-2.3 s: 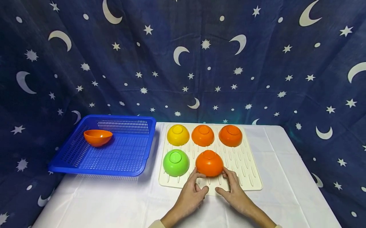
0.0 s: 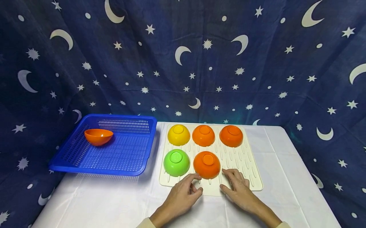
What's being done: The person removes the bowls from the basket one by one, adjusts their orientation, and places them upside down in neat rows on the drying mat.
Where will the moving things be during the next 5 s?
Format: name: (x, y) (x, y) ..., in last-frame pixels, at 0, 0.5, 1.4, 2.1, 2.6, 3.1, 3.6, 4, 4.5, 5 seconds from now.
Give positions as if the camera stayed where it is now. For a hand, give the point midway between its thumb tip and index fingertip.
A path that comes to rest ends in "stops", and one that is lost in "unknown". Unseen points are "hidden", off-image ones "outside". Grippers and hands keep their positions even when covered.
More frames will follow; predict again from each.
orange plastic bowl: (99, 137) (99, 137) (99, 137) (99, 137) (100, 137) (103, 138) (104, 138) (102, 131) (102, 132) (106, 134)
left hand: (204, 185) (189, 184) (140, 155) (108, 128) (98, 133) (96, 134) (99, 137) (96, 133) (98, 134) (103, 137)
right hand: (222, 179) (235, 178) (256, 180) stops

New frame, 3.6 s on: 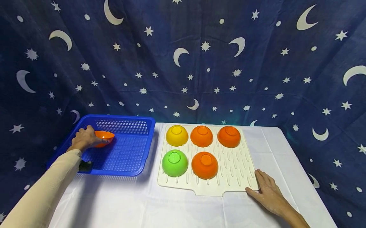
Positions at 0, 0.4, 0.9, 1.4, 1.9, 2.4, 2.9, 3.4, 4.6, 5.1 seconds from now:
orange plastic bowl: (102, 138) (100, 132) (100, 133) (105, 135) (107, 139) (111, 144) (115, 145) (125, 143) (152, 144) (163, 144)
left hand: (97, 138) (94, 134) (96, 135) (101, 137) (105, 140) (109, 144) (114, 145) (124, 144) (152, 146) (162, 145)

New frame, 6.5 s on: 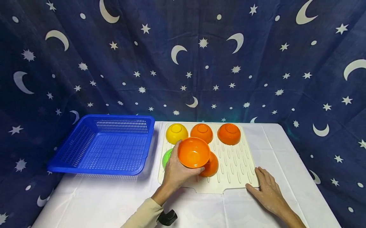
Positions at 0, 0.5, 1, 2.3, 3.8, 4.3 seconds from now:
orange plastic bowl: (193, 153) (203, 155) (212, 158) (234, 160) (237, 161) hidden
left hand: (193, 153) (203, 155) (212, 158) (232, 161) (235, 173) unknown
right hand: (253, 177) (253, 177) (252, 173) (250, 161) (252, 169) unknown

